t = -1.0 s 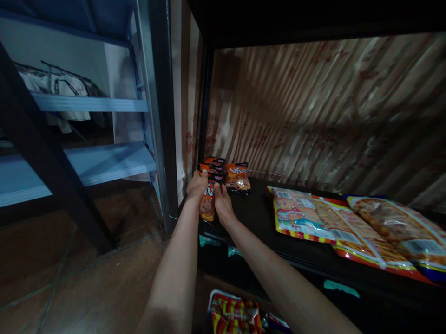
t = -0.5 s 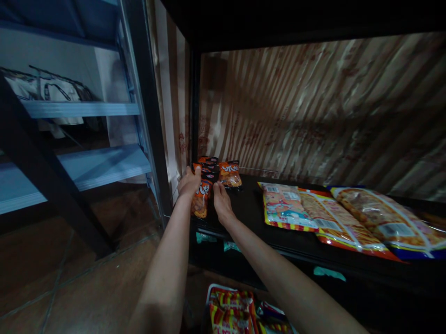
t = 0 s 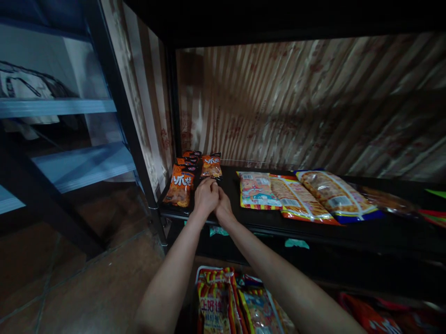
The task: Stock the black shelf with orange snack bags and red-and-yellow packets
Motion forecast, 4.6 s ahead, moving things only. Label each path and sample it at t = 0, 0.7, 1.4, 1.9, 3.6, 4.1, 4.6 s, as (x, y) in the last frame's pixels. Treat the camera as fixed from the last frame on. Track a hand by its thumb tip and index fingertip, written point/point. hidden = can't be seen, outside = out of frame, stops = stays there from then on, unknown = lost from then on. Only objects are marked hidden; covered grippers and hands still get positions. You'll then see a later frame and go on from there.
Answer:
left hand: (213, 183)/(216, 180) (213, 174)/(211, 170) (213, 174)/(213, 172) (213, 174)/(212, 173) (211, 178)/(210, 174) (207, 176)/(209, 175) (207, 176)/(208, 176)
right hand: (209, 192)/(208, 188) (220, 171)/(220, 166) (217, 174)/(217, 166) stops

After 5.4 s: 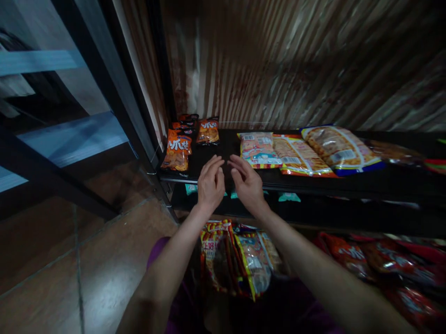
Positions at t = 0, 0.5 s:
left hand: (218, 170)/(224, 163) (245, 272)/(250, 263)
right hand: (232, 171)/(230, 158) (263, 263)/(256, 255)

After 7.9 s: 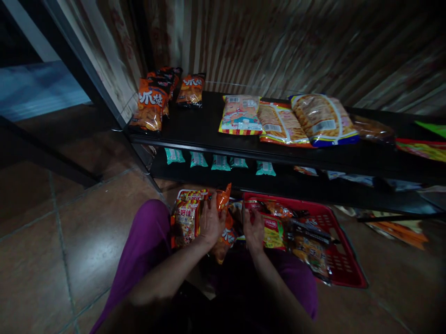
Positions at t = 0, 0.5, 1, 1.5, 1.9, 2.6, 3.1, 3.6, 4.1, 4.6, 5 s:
orange snack bag: (223, 201) (211, 200) (210, 217) (216, 205) (217, 201) (219, 199) (222, 190) (224, 188) (224, 191) (218, 193) (190, 170)
orange snack bag: (224, 238) (222, 233) (224, 233) (222, 253) stops
left hand: (224, 210)/(216, 192) (210, 205)/(201, 191) (209, 221)/(203, 206) (209, 209)/(205, 193) (208, 216)/(205, 197) (201, 221)/(203, 206) (201, 214)/(204, 199) (204, 221)/(209, 196) (208, 225)/(215, 204) (203, 223)/(205, 210) (187, 205)/(184, 185)
right hand: (246, 210)/(250, 207) (235, 223)/(240, 219) (232, 220)/(244, 212) (227, 192)/(218, 190) (230, 186)/(232, 188) (235, 177)/(241, 172) (233, 152)/(236, 159) (229, 146)/(236, 156) (220, 148)/(228, 154) (213, 154)/(219, 157) (243, 165)/(225, 175)

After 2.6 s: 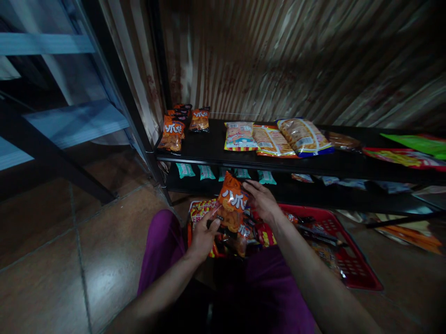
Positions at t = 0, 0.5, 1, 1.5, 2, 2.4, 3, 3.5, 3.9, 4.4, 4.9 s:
orange snack bag: (232, 201) (234, 192) (236, 191) (236, 192) (231, 194) (211, 178) (213, 190) (220, 200) (221, 200) (229, 202) (234, 204)
left hand: (221, 218)/(219, 209) (221, 211)/(221, 201) (226, 211)/(225, 197) (230, 210)/(231, 200) (227, 210)/(225, 204) (213, 201)/(207, 189) (213, 189)/(210, 189) (205, 175)/(200, 170) (205, 174)/(202, 178) (210, 174)/(205, 177) (216, 176)/(209, 180)
right hand: (242, 183)/(246, 180) (240, 164)/(242, 170) (235, 161)/(241, 168) (229, 163)/(235, 167) (224, 167)/(229, 170) (248, 173)/(235, 181) (233, 205)/(233, 193) (245, 214)/(243, 202) (247, 215)/(246, 203) (259, 214)/(257, 203) (261, 214)/(264, 210)

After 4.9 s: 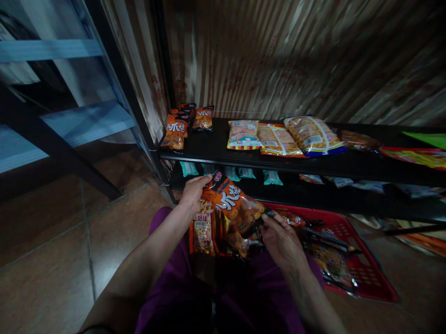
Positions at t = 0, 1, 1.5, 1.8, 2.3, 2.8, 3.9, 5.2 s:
orange snack bag: (233, 203) (226, 196) (221, 197) (220, 201) (225, 205) (226, 201) (229, 199) (219, 199)
left hand: (216, 174)/(209, 178) (212, 167)/(212, 171) (208, 171)/(203, 175) (207, 173)/(203, 176) (219, 179)/(215, 176) (216, 173)/(213, 170) (220, 183)/(216, 185) (216, 181)/(212, 183)
right hand: (261, 214)/(265, 210) (240, 227)/(231, 223) (228, 236)/(218, 230) (241, 216)/(241, 207) (237, 223)/(239, 216) (242, 222)/(244, 220) (242, 218)/(246, 220) (228, 217)/(228, 198)

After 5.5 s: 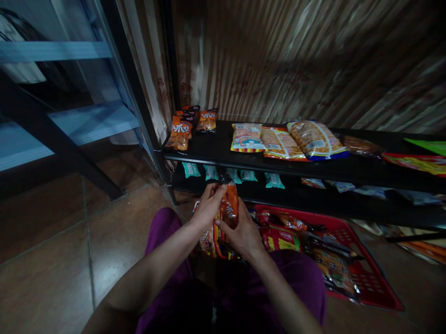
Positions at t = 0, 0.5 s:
orange snack bag: (229, 204) (241, 195)
left hand: (225, 186)/(224, 186) (229, 197)/(230, 196)
right hand: (218, 219)/(234, 196) (242, 209)/(244, 204)

